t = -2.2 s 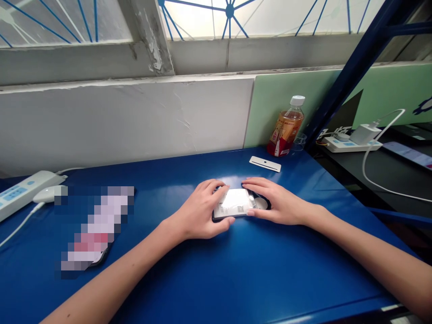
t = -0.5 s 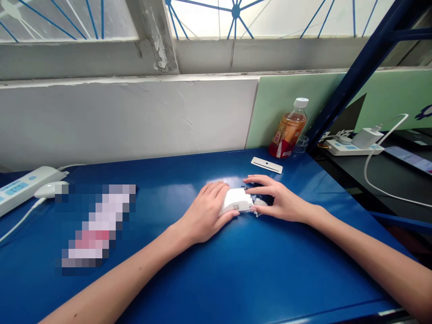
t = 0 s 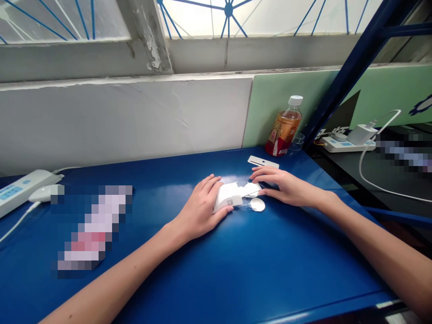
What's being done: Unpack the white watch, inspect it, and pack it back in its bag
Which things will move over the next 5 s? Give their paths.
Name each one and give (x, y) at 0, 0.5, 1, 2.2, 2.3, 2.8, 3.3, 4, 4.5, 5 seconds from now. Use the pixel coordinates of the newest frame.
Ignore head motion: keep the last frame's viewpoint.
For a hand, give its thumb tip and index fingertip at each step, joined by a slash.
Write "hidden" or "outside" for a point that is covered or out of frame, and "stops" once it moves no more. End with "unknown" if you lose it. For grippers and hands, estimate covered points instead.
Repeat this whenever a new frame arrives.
white wristwatch: (250, 189) (253, 193) (273, 177) (236, 157) (231, 157) (227, 168) (229, 169) (229, 169) (229, 169) (231, 165)
left hand: (232, 208)/(226, 184) (233, 211)/(228, 190) (233, 210)/(227, 186) (249, 195)/(259, 201) (245, 188)/(258, 200) (236, 189)/(252, 200) (237, 191)/(252, 201) (235, 191)/(252, 203) (236, 190)/(253, 205) (240, 190)/(255, 201)
right hand: (260, 194)/(252, 188) (249, 205)/(243, 194) (259, 182)/(266, 182) (232, 143)/(215, 137) (229, 141)/(211, 133) (228, 153)/(206, 160) (229, 154)/(205, 167) (230, 153)/(204, 167) (230, 152)/(204, 166) (233, 147)/(207, 160)

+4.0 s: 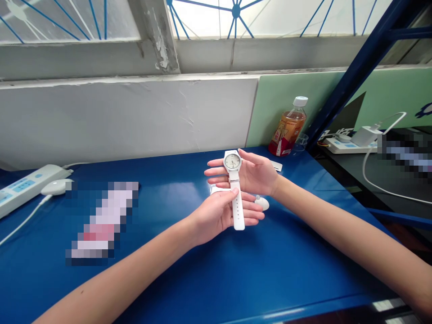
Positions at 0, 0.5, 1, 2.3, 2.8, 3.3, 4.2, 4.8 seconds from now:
left hand: (239, 188)/(255, 200) (240, 188)/(257, 202) (244, 188)/(259, 199) (244, 184)/(256, 191) (246, 193)/(261, 198) (244, 193)/(260, 197) (245, 189)/(257, 194) (238, 179)/(245, 175)
right hand: (235, 152)/(210, 165) (235, 150)/(210, 163) (238, 146)/(212, 158) (231, 155)/(216, 157) (235, 146)/(213, 155) (238, 143)/(212, 156) (241, 143)/(218, 151) (237, 141)/(230, 160)

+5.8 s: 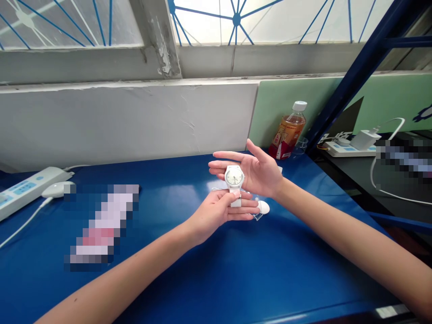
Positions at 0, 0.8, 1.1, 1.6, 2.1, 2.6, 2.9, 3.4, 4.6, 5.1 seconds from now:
white wristwatch: (234, 178) (237, 180) (237, 177) (228, 169) (248, 195) (256, 187) (255, 189) (249, 194) (245, 195) hidden
clear plastic bag with white card: (245, 205) (245, 205) (245, 205) (245, 205) (245, 205) (236, 202) (235, 200) stops
left hand: (245, 191)/(253, 198) (245, 188)/(253, 202) (239, 183)/(246, 196) (232, 180)/(234, 187) (242, 205)/(245, 192) (241, 215)/(235, 192) (239, 209)/(234, 190) stops
right hand: (245, 140)/(217, 156) (248, 138)/(216, 161) (248, 138)/(218, 158) (243, 180)/(236, 162) (256, 196)/(248, 188) (267, 181)/(260, 180) (267, 185)/(260, 184) (258, 190)/(253, 190) (257, 201)/(248, 196) (248, 221)/(240, 186)

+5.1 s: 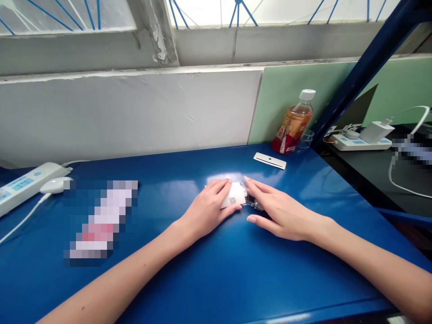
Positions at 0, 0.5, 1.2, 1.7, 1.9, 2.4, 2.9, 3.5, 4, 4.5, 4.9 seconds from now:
white wristwatch: hidden hidden hidden hidden hidden hidden hidden hidden (256, 184) (252, 192) (245, 193)
clear plastic bag with white card: (236, 194) (239, 194) (236, 195) (236, 196) (236, 196) (235, 196) (237, 196) (245, 203) (249, 188) (252, 202) (248, 203)
right hand: (249, 217)/(242, 182) (260, 190)/(255, 180) (251, 213)/(240, 183) (253, 213)/(238, 187) (251, 212)/(238, 187) (249, 219)/(237, 188) (252, 207)/(238, 189) (258, 192)/(247, 189) (272, 177)/(267, 176) (257, 179)/(254, 180) (254, 199)/(246, 180)

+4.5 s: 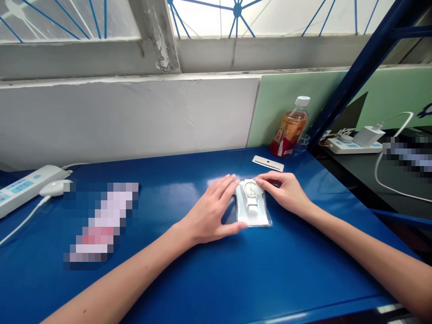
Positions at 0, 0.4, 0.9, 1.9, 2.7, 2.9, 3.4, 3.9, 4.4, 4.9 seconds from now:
white wristwatch: (251, 193) (245, 195) (243, 196) (243, 194) (244, 195) (246, 192) (247, 197) stops
clear plastic bag with white card: (252, 203) (247, 204) (244, 204) (245, 203) (241, 201) (240, 197) stops
left hand: (245, 224)/(242, 182) (243, 227)/(238, 185) (243, 226)/(237, 183) (243, 225)/(236, 184) (232, 213)/(233, 181) (225, 204)/(231, 187) (238, 213)/(233, 186) stops
right hand: (256, 181)/(253, 182) (254, 201)/(245, 183) (255, 222)/(242, 183) (254, 223)/(245, 179) (254, 209)/(248, 183) (254, 201)/(256, 193) (253, 206)/(244, 183) (252, 209)/(244, 184) stops

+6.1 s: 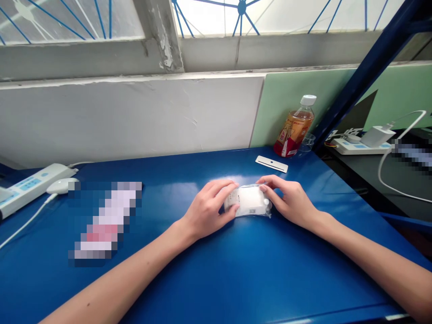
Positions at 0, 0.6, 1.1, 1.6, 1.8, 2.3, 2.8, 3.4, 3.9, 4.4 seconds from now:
left hand: (237, 204)/(241, 187) (238, 208)/(235, 186) (240, 214)/(239, 186) (242, 220)/(243, 191) (241, 218)/(243, 190) (239, 216)/(244, 192) (238, 215)/(243, 192) (235, 213)/(242, 190) (231, 207)/(236, 188) (231, 210)/(237, 188)
right hand: (263, 188)/(258, 187) (256, 215)/(243, 188) (254, 211)/(242, 188) (257, 204)/(244, 189) (261, 202)/(245, 187) (263, 200)/(241, 189) (262, 198)/(240, 190) (264, 193)/(247, 190) (260, 194)/(251, 192) (256, 202)/(250, 190)

